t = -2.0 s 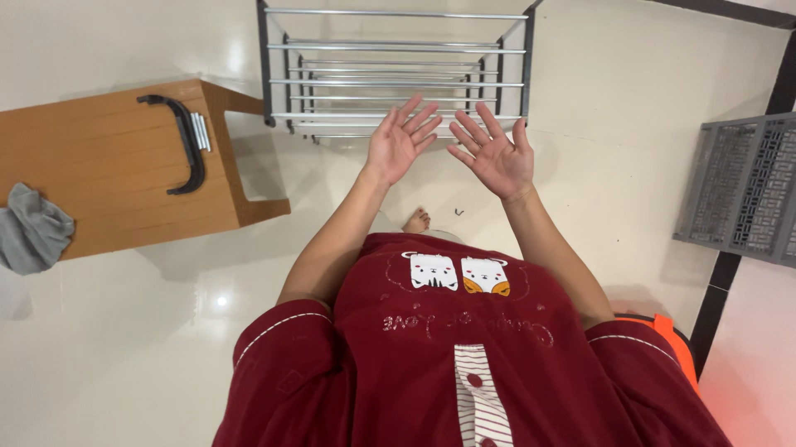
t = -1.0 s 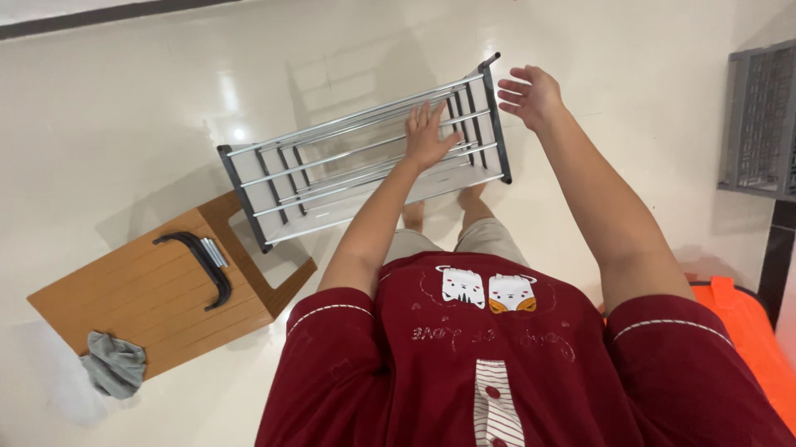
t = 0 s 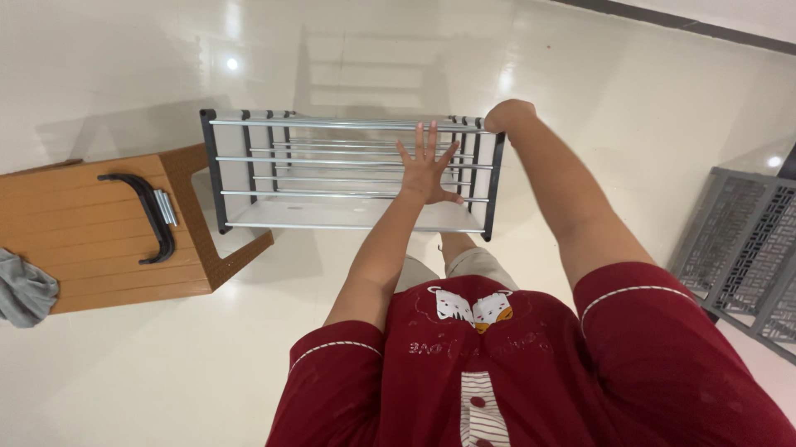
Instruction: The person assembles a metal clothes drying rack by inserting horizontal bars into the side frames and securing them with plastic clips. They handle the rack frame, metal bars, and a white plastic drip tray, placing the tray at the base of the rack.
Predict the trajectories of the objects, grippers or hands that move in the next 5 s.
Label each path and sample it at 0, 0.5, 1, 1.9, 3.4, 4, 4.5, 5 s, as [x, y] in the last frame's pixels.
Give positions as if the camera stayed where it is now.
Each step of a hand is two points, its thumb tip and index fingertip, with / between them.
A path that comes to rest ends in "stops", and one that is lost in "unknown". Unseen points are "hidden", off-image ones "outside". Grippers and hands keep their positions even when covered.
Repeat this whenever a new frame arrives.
short metal tube: hidden hidden [519, 134] [492, 105] hidden hidden hidden hidden
left hand: [463, 206]/[457, 142] [460, 206]/[456, 147] [462, 208]/[457, 150] [490, 137]/[509, 119] [470, 177]/[447, 114] [464, 168]/[449, 120] stops
right hand: [496, 128]/[504, 133] [498, 134]/[498, 138] [527, 133]/[523, 133] [480, 185]/[484, 184] [503, 109]/[506, 116] [521, 125]/[525, 123] [500, 125]/[504, 128] [522, 114]/[524, 117]

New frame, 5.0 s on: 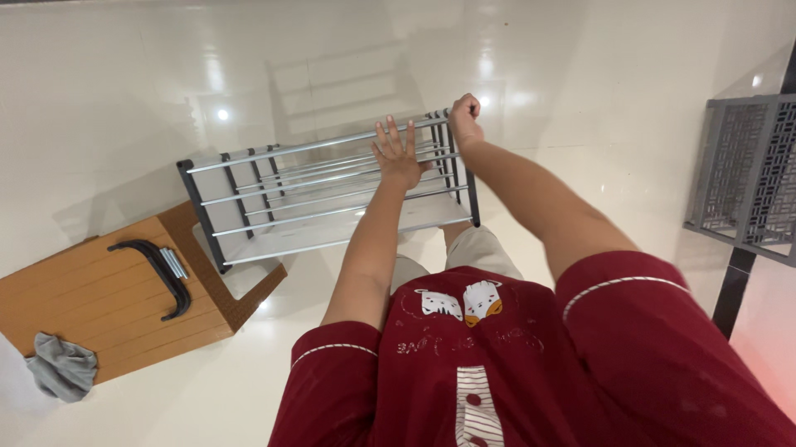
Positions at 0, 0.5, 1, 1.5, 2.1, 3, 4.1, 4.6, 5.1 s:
metal rack with black side frames: [331, 192] [328, 194] [325, 191] [325, 181] [324, 177] [315, 176] [315, 180] [320, 178] [321, 177]
left hand: [434, 164]/[408, 122] [432, 167]/[408, 124] [429, 159]/[405, 116] [426, 151]/[400, 108] [423, 148]/[398, 105] [418, 150]/[395, 102] stops
right hand: [477, 103]/[479, 105] [464, 120]/[466, 121] [467, 114]/[471, 102] [437, 89]/[456, 85] [441, 84]/[456, 89] [437, 77]/[452, 82] [447, 67]/[457, 84] [445, 80]/[457, 80] [444, 80]/[468, 91]

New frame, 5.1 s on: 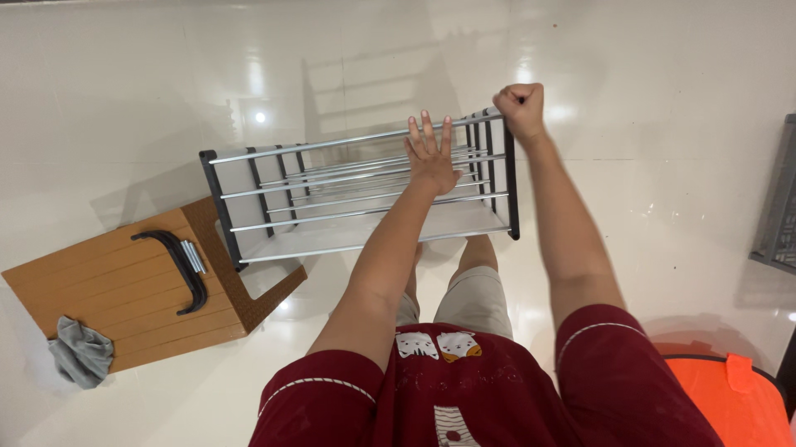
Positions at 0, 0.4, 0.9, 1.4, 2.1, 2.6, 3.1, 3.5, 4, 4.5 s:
metal rack with black side frames: [363, 189] [362, 189] [364, 188] [361, 187] [365, 191] [364, 188] [375, 187] [384, 222] stops
short metal tube: [517, 102] [514, 108] [521, 106] [520, 104] [521, 106] [565, 72] [553, 142] [489, 229] [407, 269] [415, 320]
left hand: [464, 172]/[446, 117] [463, 173]/[447, 118] [463, 174]/[448, 119] [463, 173]/[448, 119] [467, 174]/[449, 120] [468, 174]/[455, 120] [467, 166]/[454, 122] [461, 220]/[475, 209] [381, 261]/[403, 247] [389, 318]/[405, 302]
right hand: [499, 96]/[525, 109] [499, 90]/[510, 101] [498, 101]/[521, 114] [508, 85]/[517, 108] [503, 99]/[521, 120] [547, 76]/[574, 79] [546, 141]/[544, 148] [480, 232]/[484, 221] [490, 334]/[482, 268] [509, 335]/[495, 327]

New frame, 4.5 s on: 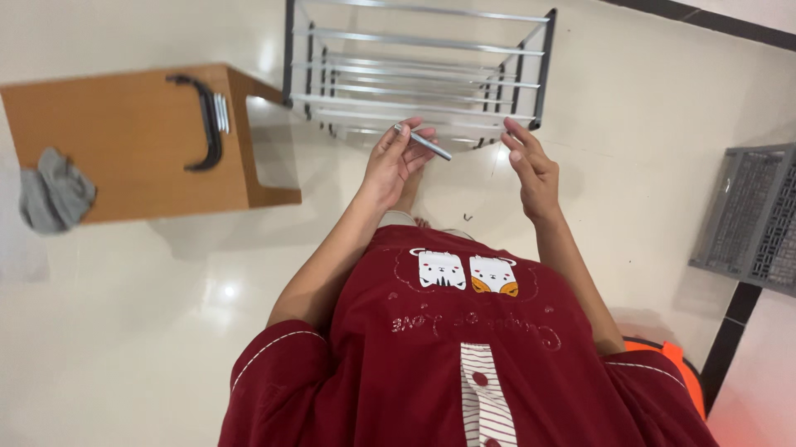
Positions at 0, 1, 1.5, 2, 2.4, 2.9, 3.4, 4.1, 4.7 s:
short metal tube: [424, 142] [277, 169] [260, 145] [261, 113] [271, 99] [270, 95] hidden hidden hidden
left hand: [403, 128]/[418, 123] [277, 173]/[284, 158] [261, 156]/[261, 150] [269, 129]/[264, 125] [277, 111]/[267, 104] [283, 110]/[260, 94] [282, 113]/[255, 95] [275, 164]/[254, 135] [285, 178]/[293, 166]
right hand: [514, 152]/[500, 151] [338, 156]/[329, 150] [301, 156]/[294, 154] [331, 150]/[326, 151] [349, 165]/[343, 166] [347, 158]/[343, 162] [351, 156]/[345, 159] [373, 150]/[367, 145] [427, 181]/[423, 171]

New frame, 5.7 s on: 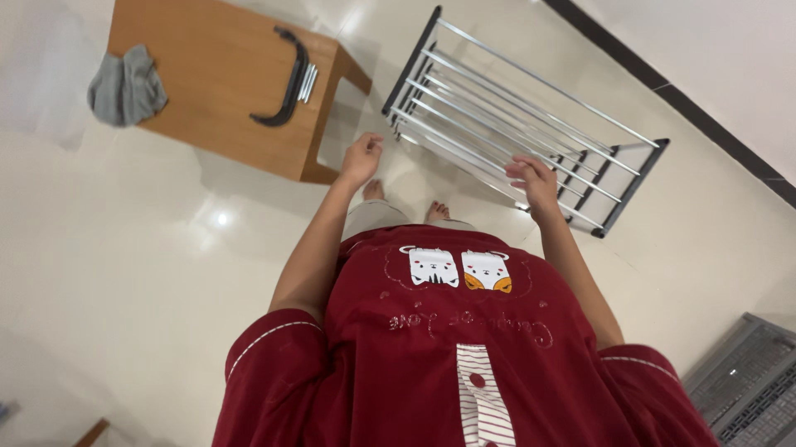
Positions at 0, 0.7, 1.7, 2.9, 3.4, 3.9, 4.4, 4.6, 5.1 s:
metal rack with black side frames: [522, 127] [542, 116] [545, 110] [553, 107] [545, 111] [540, 103] [523, 107] [517, 109] [514, 107]
left hand: [378, 143]/[381, 137] [410, 104]/[407, 105] [415, 118]/[399, 104] [429, 77]/[421, 73] [433, 91]/[416, 81] [388, 101]/[386, 99] [394, 127]/[398, 85] [386, 127]/[409, 87] [397, 121]/[411, 83]
right hand: [523, 164]/[515, 158] [412, 132]/[412, 128] [419, 141]/[424, 131] [428, 107]/[428, 106] [423, 123]/[427, 116] [449, 107]/[446, 101] [406, 130]/[404, 130] [406, 136]/[403, 129] [399, 137]/[403, 130]

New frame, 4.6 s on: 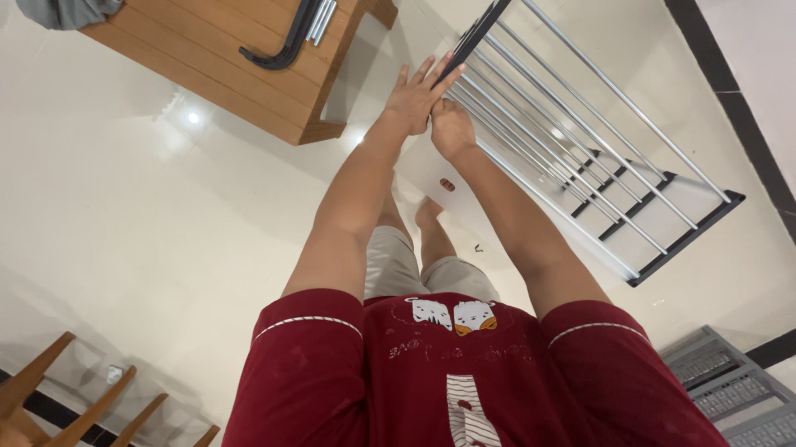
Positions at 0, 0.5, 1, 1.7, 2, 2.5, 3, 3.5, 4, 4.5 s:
metal rack with black side frames: [578, 134] [575, 130] [595, 163] [614, 199] [620, 196] [591, 135] [595, 116] [593, 124] [593, 128] [600, 133]
left hand: [419, 111]/[459, 69] [434, 105]/[462, 64] [421, 138]/[437, 106] [513, 192]/[539, 185] [550, 210]/[569, 207] [647, 238]/[662, 235] [650, 225]/[657, 221] [653, 223]/[653, 222] [652, 224]/[652, 221] [668, 225]/[667, 223]
right hand: [438, 120]/[437, 111] [430, 118]/[436, 110] [474, 163]/[475, 140] [603, 271]/[617, 261] [643, 290]/[657, 285] [651, 242]/[677, 233] [658, 234]/[680, 217] [662, 236]/[676, 221] [670, 238]/[684, 222] [670, 243]/[684, 228]

